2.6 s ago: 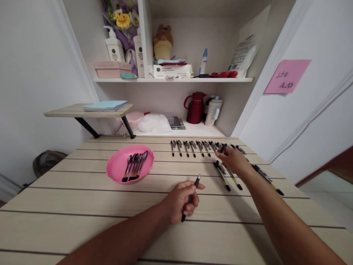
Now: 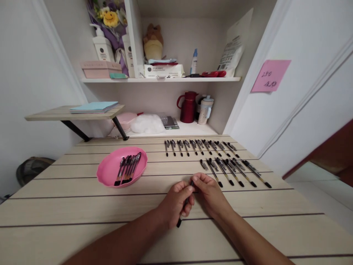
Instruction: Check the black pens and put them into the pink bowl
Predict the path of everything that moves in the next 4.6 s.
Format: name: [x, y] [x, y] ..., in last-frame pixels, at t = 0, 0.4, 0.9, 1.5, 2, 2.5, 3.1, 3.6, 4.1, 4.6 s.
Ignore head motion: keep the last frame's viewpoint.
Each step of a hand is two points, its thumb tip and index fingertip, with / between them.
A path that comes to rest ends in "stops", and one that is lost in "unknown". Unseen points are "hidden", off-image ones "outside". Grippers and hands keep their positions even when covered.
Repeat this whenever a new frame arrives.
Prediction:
black pen: [185, 205] [185, 205] [187, 205] [183, 202] [182, 202] [181, 201] [176, 187] [184, 178] [202, 172] [203, 172]
left hand: [193, 186]/[193, 191] [191, 184]/[194, 191] [191, 185]/[196, 193] [190, 184]/[195, 191] [189, 184]/[195, 191] [188, 183]/[192, 188] [179, 175]/[176, 175] [175, 172]/[176, 170] [177, 174]/[180, 172] [178, 175]/[182, 173]
right hand: [194, 178]/[194, 182] [194, 178]/[193, 182] [200, 173]/[196, 174] [210, 175]/[215, 179] [209, 173]/[214, 175] [213, 175]/[218, 179] [189, 207]/[190, 210] [198, 197]/[196, 198] [212, 183]/[211, 181] [210, 182]/[211, 178]

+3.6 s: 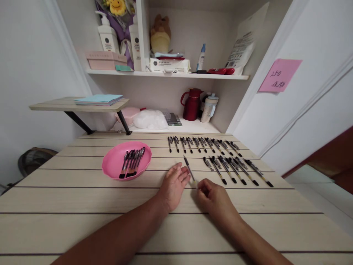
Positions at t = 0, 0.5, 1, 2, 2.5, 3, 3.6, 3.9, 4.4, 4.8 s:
black pen: [191, 173] [207, 168] [207, 168] [212, 173] stops
clear and black pen cap: hidden hidden hidden hidden hidden [191, 167] [209, 154] [199, 156] [197, 161] [197, 161]
left hand: [180, 167]/[180, 166] [182, 169]/[185, 168] [183, 170]/[186, 169] [142, 155]/[138, 162] unknown
right hand: [202, 192]/[200, 193] [215, 179]/[214, 177] [212, 178]/[214, 175] [174, 183]/[172, 186] [177, 175]/[178, 182] [188, 164]/[185, 169] [209, 149]/[207, 148] [201, 160]/[200, 161] [200, 157]/[199, 159] [186, 168]/[189, 174]

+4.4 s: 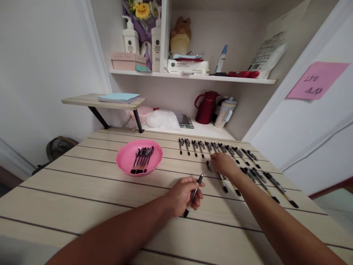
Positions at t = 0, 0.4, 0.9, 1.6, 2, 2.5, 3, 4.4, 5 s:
black pen: [194, 195] [196, 197] [197, 199] [198, 198] [199, 198] [196, 198] [194, 198] [212, 172] [213, 173]
left hand: [200, 185]/[202, 185] [203, 185]/[199, 186] [200, 180]/[202, 185] [198, 180]/[201, 186] [200, 183]/[203, 188] [200, 182]/[203, 187] [200, 183]/[203, 187] [190, 171]/[193, 171] [191, 172]/[193, 172]
right hand: [213, 162]/[211, 164] [198, 171]/[201, 178] [202, 171]/[200, 178] [203, 172]/[199, 175] [212, 168]/[208, 168] [222, 174]/[219, 173] [214, 174]/[218, 178] [215, 181]/[213, 181] [212, 182]/[214, 182]

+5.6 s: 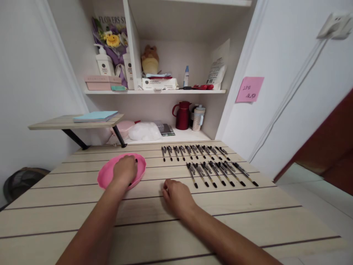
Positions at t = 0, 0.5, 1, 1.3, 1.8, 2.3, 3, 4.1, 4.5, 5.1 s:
black pen: hidden hidden hidden [174, 191] [176, 195] [172, 193] [173, 193] [173, 194] [173, 193] [175, 199]
clear and black pen cap: hidden hidden hidden [175, 172] [184, 165] [183, 161] [183, 169] stops
small silver pen tip: hidden hidden hidden hidden [183, 173] [176, 172] [177, 173] [177, 173] [177, 173] hidden
left hand: [140, 164]/[139, 166] [126, 175]/[124, 174] unknown
right hand: [166, 191]/[166, 192] [161, 196]/[158, 199] [170, 177]/[169, 182] [175, 171]/[178, 180] [190, 162]/[184, 163] [185, 164]/[187, 161] [195, 162]/[197, 166] [197, 182]/[202, 187] [197, 181]/[203, 187] [179, 173]/[183, 182]

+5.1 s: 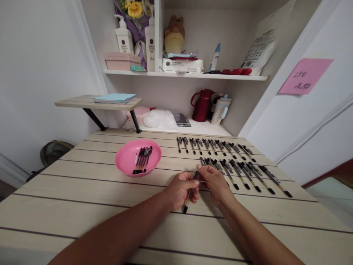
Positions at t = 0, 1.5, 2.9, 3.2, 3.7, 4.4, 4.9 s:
black pen: [191, 192] [189, 191] [189, 193] [190, 193] [190, 183] [201, 168] [201, 168]
left hand: [201, 183]/[195, 182] [197, 175]/[201, 183] [195, 177]/[200, 184] [196, 176]/[199, 180] [190, 169]/[189, 167] stops
right hand: [198, 167]/[200, 176] [201, 169]/[197, 172] [208, 170]/[211, 174] [207, 171]/[212, 176] [193, 193]/[197, 200] [206, 178]/[206, 182] [205, 176]/[206, 179]

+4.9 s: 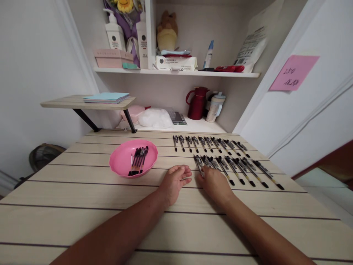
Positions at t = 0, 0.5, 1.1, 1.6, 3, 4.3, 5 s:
black pen: hidden hidden hidden hidden [189, 188] [180, 182] [180, 183]
clear and black pen cap: hidden hidden hidden hidden [210, 165] [188, 156] [190, 161]
left hand: [185, 167]/[187, 168] [180, 162]/[181, 160] [139, 159]/[135, 164] [136, 159]/[134, 162] [195, 178]/[197, 187] [184, 169]/[187, 172] [185, 170]/[187, 173]
right hand: [202, 174]/[203, 177] [190, 187]/[190, 189] [179, 191]/[178, 193] [179, 192]/[178, 197] [202, 168]/[194, 170] [191, 159]/[190, 158] [206, 151]/[204, 154]

